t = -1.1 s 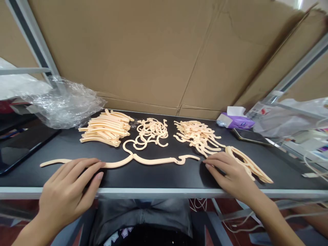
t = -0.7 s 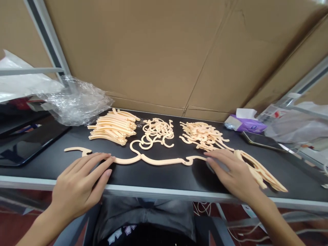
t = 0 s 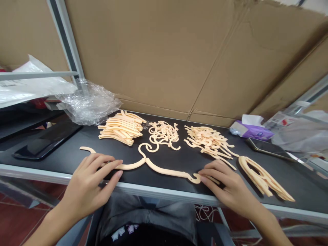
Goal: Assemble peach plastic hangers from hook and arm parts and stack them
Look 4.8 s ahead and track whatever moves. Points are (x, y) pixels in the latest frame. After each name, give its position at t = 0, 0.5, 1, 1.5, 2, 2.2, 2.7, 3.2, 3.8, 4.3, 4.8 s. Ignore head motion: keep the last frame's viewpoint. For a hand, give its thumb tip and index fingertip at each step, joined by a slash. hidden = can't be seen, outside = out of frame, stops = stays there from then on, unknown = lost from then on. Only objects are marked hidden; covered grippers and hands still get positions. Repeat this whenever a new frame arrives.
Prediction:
assembled peach folding hanger: (146, 160) (143, 161) (145, 170) (151, 161) (151, 156) (152, 153) (152, 152) (153, 152) (154, 154) (155, 165) (155, 162)
left hand: (118, 172)/(123, 164) (139, 165)/(146, 157) (141, 170)/(149, 168) (146, 162)/(153, 162) (152, 182)/(154, 163) (155, 187)/(153, 164) (160, 194)/(154, 163) (160, 194)/(154, 164) (161, 193)/(154, 163) (120, 169)/(115, 150) (126, 174)/(117, 172)
right hand: (203, 177)/(198, 177) (205, 173)/(193, 173) (207, 174)/(196, 173) (207, 172)/(197, 169) (209, 172)/(204, 167) (199, 180)/(194, 168) (186, 174)/(190, 164) (182, 173)/(179, 163) (186, 172)/(172, 164) (188, 171)/(177, 171) (187, 171)/(177, 170)

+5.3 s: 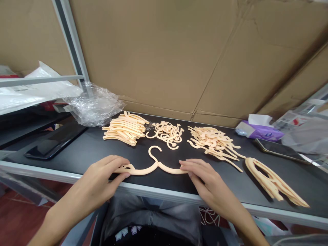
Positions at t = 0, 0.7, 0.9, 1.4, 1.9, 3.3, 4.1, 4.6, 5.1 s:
assembled peach folding hanger: (158, 164) (160, 164) (158, 170) (164, 171) (167, 169) (167, 166) (167, 166) (175, 170) (186, 163)
left hand: (128, 171)/(129, 168) (133, 162)/(139, 160) (140, 159)/(145, 158) (153, 166)/(162, 160) (160, 169)/(166, 159) (154, 198)/(151, 157) (154, 198)/(155, 160) (154, 198)/(161, 167) (152, 196)/(160, 164)
right hand: (191, 172)/(180, 171) (186, 171)/(182, 174) (182, 170)/(180, 174) (178, 169)/(170, 171) (179, 160)/(170, 163) (185, 186)/(184, 163) (185, 188)/(181, 163) (175, 190)/(176, 171) (203, 172)/(194, 163)

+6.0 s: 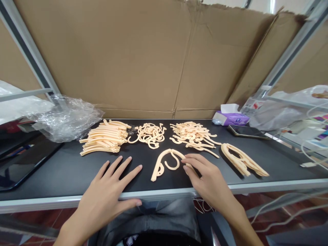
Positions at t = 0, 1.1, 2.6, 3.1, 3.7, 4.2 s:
assembled peach folding hanger: (169, 161) (167, 168) (240, 158) (237, 155) (238, 155) (243, 157)
right hand: (186, 165)/(180, 164) (178, 184)/(173, 174) (245, 164)/(248, 159) (232, 160)/(235, 154) (236, 162)/(239, 157) (193, 152)/(198, 134)

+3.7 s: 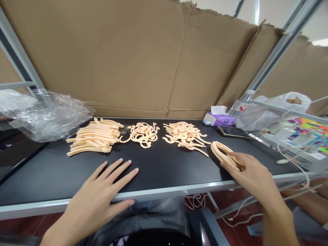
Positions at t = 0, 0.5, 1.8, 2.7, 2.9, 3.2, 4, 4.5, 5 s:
peach plastic hook piece: hidden hidden hidden hidden hidden hidden hidden (134, 158) (134, 143)
left hand: (130, 199)/(138, 170) (131, 199)/(139, 170) (133, 201)/(139, 171) (132, 202)/(137, 173) (131, 201)/(136, 172) (130, 201)/(136, 172) (131, 200)/(137, 172) (132, 202)/(136, 171) (128, 188)/(121, 162)
right hand: (224, 160)/(227, 156) (185, 152)/(190, 134) (164, 121)/(161, 118) (145, 150)/(147, 148) (141, 150)/(145, 150) (143, 146)/(145, 149) (156, 127)/(155, 131) (146, 132)/(147, 139) (139, 136)/(142, 144)

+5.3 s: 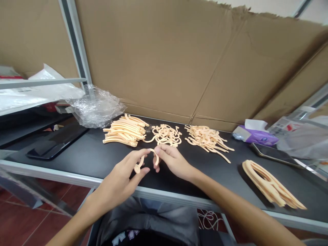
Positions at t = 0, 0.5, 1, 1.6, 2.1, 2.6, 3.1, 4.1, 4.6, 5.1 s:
peach plastic hook piece: (148, 154) (137, 160) (138, 147) (130, 146) (141, 156) (142, 157) (141, 165) stops
peach plastic hanger arm piece: hidden hidden hidden (157, 145) (163, 162) (159, 167) (155, 164) stops
left hand: (145, 168)/(148, 152) (136, 156)/(139, 160) (133, 163)/(143, 150) (137, 155)/(136, 156) (142, 164)/(143, 166) (142, 165)/(144, 167) (143, 164)/(146, 166) stops
right hand: (154, 148)/(156, 159) (150, 150)/(151, 157) (140, 140)/(139, 136) (171, 142)/(170, 146) (163, 158)/(160, 158) (157, 171)/(154, 169) (155, 164)/(155, 169) (158, 166)/(158, 172) (156, 165)/(155, 172) (156, 164)/(155, 172)

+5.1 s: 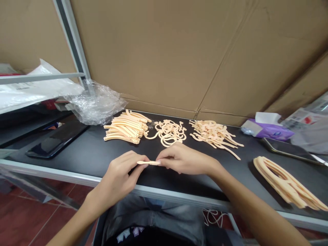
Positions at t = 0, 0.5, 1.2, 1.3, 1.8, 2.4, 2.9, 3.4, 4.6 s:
peach plastic hook piece: (146, 163) (146, 165) (145, 169) (144, 168) (143, 172) (143, 172) (147, 153) (167, 140) (167, 143)
peach plastic hanger arm piece: (159, 163) (158, 165) (155, 169) (155, 169) (156, 169) (155, 170) (158, 157) (174, 149) (173, 150)
left hand: (146, 163)/(150, 164) (144, 166)/(152, 168) (145, 170)/(151, 173) (144, 170)/(150, 174) (143, 172)/(149, 175) (144, 173)/(155, 173) (150, 164)/(152, 165) (168, 148)/(169, 150) (166, 148)/(165, 156)
right hand: (159, 163)/(159, 171) (157, 164)/(163, 173) (159, 167)/(164, 175) (160, 167)/(164, 174) (160, 168)/(166, 175) (161, 168)/(165, 175) (162, 156)/(169, 164) (177, 150)/(182, 159) (175, 151)/(178, 159)

